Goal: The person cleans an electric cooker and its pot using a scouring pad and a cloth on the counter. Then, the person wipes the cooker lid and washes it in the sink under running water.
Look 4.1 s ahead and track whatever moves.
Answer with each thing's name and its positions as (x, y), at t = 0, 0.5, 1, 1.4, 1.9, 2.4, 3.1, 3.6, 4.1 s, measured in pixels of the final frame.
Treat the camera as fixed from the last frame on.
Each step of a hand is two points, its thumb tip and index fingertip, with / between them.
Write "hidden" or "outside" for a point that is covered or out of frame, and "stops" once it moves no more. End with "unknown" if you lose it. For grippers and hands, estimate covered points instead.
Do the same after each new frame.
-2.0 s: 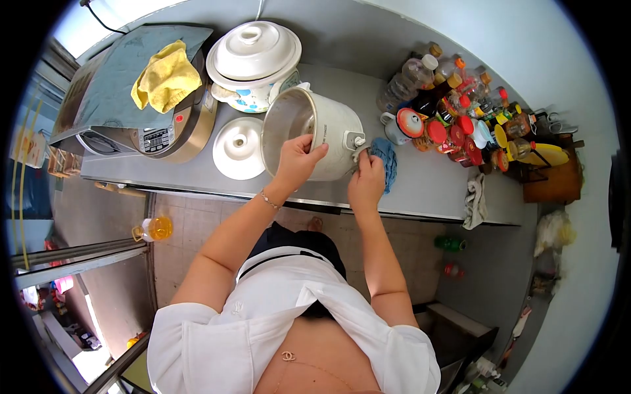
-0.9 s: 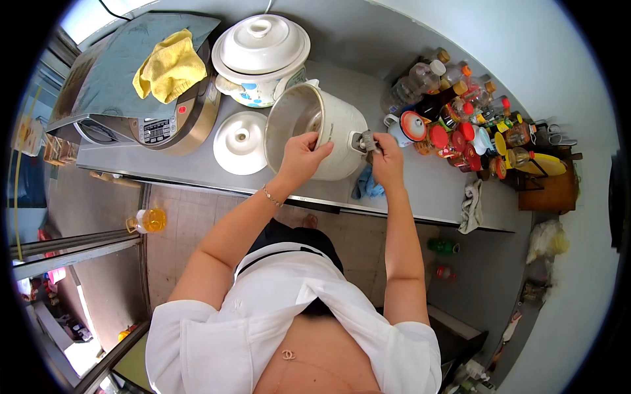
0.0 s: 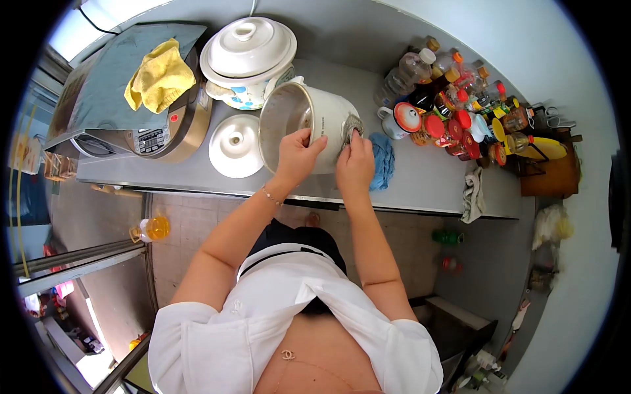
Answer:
silver mesh scouring pad: (352, 128) (369, 141) (335, 119) (365, 128) (373, 136) (337, 99) (336, 101) (377, 132) (363, 107)
left hand: (325, 139)/(324, 141) (317, 138)/(318, 136) (318, 136)/(318, 139) (324, 139)/(323, 140) (316, 145)/(315, 144) (302, 153)/(305, 146) (304, 153)/(306, 151) (306, 155)/(308, 151) (311, 149)/(313, 145)
right hand: (349, 148)/(352, 131) (368, 134)/(368, 127) (347, 134)/(353, 125) (354, 135)/(361, 129) (370, 144)/(373, 141) (356, 141)/(349, 133) (359, 138)/(354, 134) (380, 134)/(381, 128) (368, 175)/(381, 167)

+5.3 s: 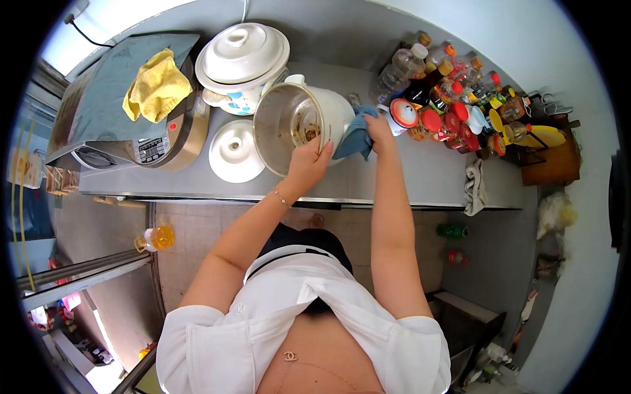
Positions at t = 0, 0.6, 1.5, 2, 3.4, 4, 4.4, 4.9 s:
white electric cooker base: (303, 127) (303, 128) (299, 129) (299, 130) (302, 126) (287, 124) (296, 125) (304, 125)
blue cloth: (356, 135) (359, 136) (348, 164) (353, 137) (335, 183) (300, 117) (329, 100) (354, 106)
left hand: (331, 144)/(327, 145) (334, 148)/(331, 147) (324, 138)/(324, 135) (320, 145)/(319, 145) (301, 124)/(305, 141) (319, 151)/(309, 139) (311, 149)/(310, 139) (307, 148)/(303, 136)
right hand: (366, 118)/(364, 116) (362, 124)/(371, 116) (357, 153)/(366, 137) (359, 112)/(358, 109) (339, 175)/(335, 161) (299, 96)/(309, 84) (330, 74)/(341, 74) (345, 109)/(347, 93)

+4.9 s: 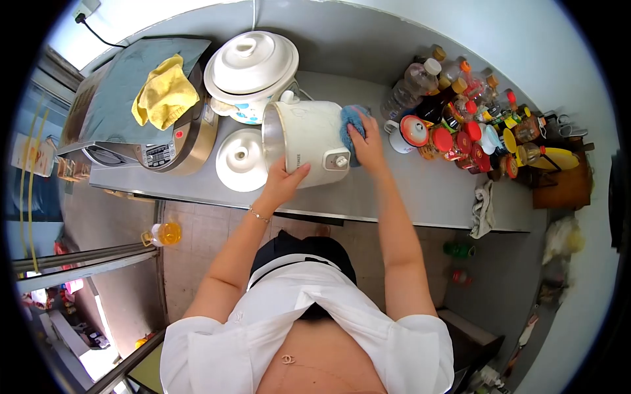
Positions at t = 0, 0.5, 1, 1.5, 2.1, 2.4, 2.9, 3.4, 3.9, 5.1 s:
white electric cooker base: (307, 142) (313, 141) (305, 140) (310, 141) (317, 146) (313, 152) (308, 157) (306, 158) (299, 153) (300, 167)
blue cloth: (353, 130) (380, 160) (326, 113) (350, 129) (368, 144) (371, 136) (350, 140) (357, 160) (351, 147) (344, 146)
left hand: (308, 166)/(305, 153) (317, 167)/(314, 159) (326, 167)/(325, 152) (326, 170)/(326, 152) (320, 186)/(321, 164) (321, 167)/(323, 145) (339, 190)/(339, 176) (335, 196)/(340, 177) (320, 200)/(335, 175) (338, 208)/(333, 195)
right hand: (350, 127)/(353, 110) (390, 152)/(387, 143) (321, 116)/(324, 98) (338, 117)/(340, 99) (369, 121)/(367, 118) (375, 124)/(375, 115) (344, 121)/(345, 111) (352, 139)/(354, 122) (355, 151)/(351, 140) (345, 137)/(344, 131)

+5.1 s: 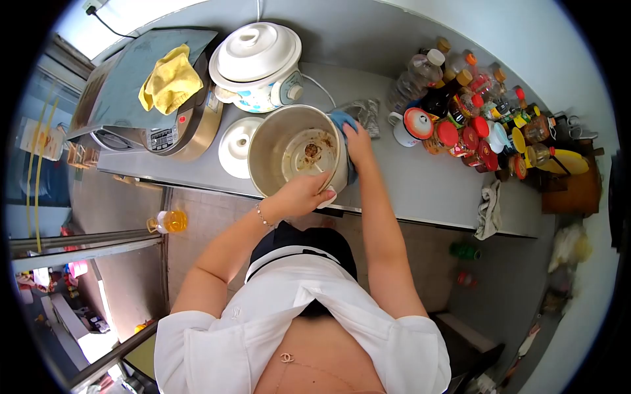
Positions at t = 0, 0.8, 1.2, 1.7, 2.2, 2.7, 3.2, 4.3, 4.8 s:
white electric cooker base: (298, 154) (321, 145) (321, 145) (321, 145) (321, 145) (321, 145) (321, 145) (321, 145) (326, 142)
silver mesh scouring pad: (364, 116) (364, 116) (364, 116) (364, 116) (364, 116) (364, 116) (371, 111) (427, 135) (441, 195)
blue cloth: (344, 135) (412, 162) (300, 154) (316, 173) (296, 132) (409, 186) (391, 183) stops
left hand: (333, 195)/(328, 181) (280, 162)/(252, 135) (273, 157)/(263, 144) (269, 149)/(265, 136) (278, 145)/(275, 131) (280, 145)/(257, 132) (279, 176)/(264, 174) (282, 171)/(274, 176) (302, 157)/(292, 150)
right hand: (345, 125)/(344, 120) (439, 145)/(422, 134) (287, 159)/(304, 140) (302, 168)/(291, 161) (296, 131)/(292, 117) (421, 166)/(407, 152) (373, 144)/(373, 123) (441, 131)/(446, 126) (451, 188)/(460, 187)

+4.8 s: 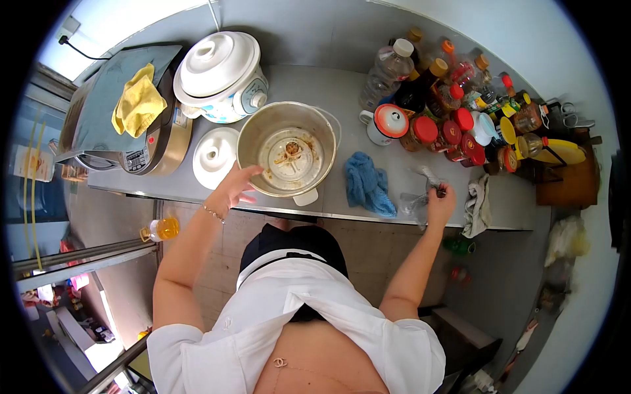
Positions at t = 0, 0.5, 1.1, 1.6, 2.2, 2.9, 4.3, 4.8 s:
white electric cooker base: (287, 151) (252, 136) (236, 144) (273, 117) (327, 89) (326, 73) stops
silver mesh scouring pad: (421, 195) (422, 182) stops
blue cloth: (368, 184) (357, 176) (324, 79) (313, 202) (307, 204) (265, 131) (312, 141) (325, 186)
small white ceramic lid: (218, 158) (218, 158) (218, 158) (218, 158) (218, 158) (218, 158) (294, 185) (275, 153)
left hand: (262, 169)/(256, 161) (221, 182)/(230, 173) (207, 193)/(209, 174) (252, 158)/(259, 147) (316, 118)/(302, 108) (324, 87)/(297, 95) (298, 192)/(300, 176) (280, 166)/(277, 150)
right hand: (430, 188)/(440, 187) (340, 189)/(350, 167) (306, 85)/(311, 73) (310, 221)/(300, 204) (287, 211)/(288, 191) (253, 136)/(254, 119) (306, 138)/(318, 130) (319, 177)/(326, 169)

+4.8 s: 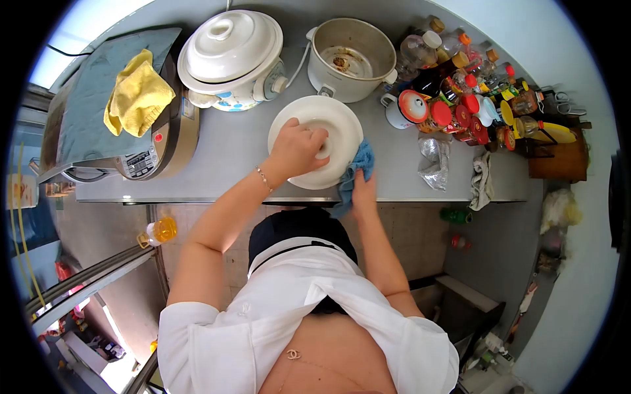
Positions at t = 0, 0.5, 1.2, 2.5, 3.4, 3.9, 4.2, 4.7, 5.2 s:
blue cloth: (357, 171) (380, 141) (419, 176) (345, 117) (468, 316) (469, 353) (472, 359) (445, 390) (458, 378)
small white ceramic lid: (315, 142) (340, 156) (366, 158) (331, 152) (479, 308) (483, 352) (491, 356) (465, 363) (460, 365)
left hand: (324, 156)/(323, 140) (334, 178)/(346, 155) (326, 134)/(347, 148) (327, 114)/(345, 125) (489, 292)/(484, 294) (484, 351)/(477, 347) (490, 354)/(485, 352) (476, 358)/(468, 362) (468, 362)/(459, 365)
right hand: (359, 164)/(361, 155) (380, 139)/(375, 128) (415, 179)/(414, 154) (343, 123)/(360, 105) (471, 322)/(474, 311) (468, 350)/(473, 357) (475, 361)/(475, 362) outside/(446, 393) (457, 383)/(457, 380)

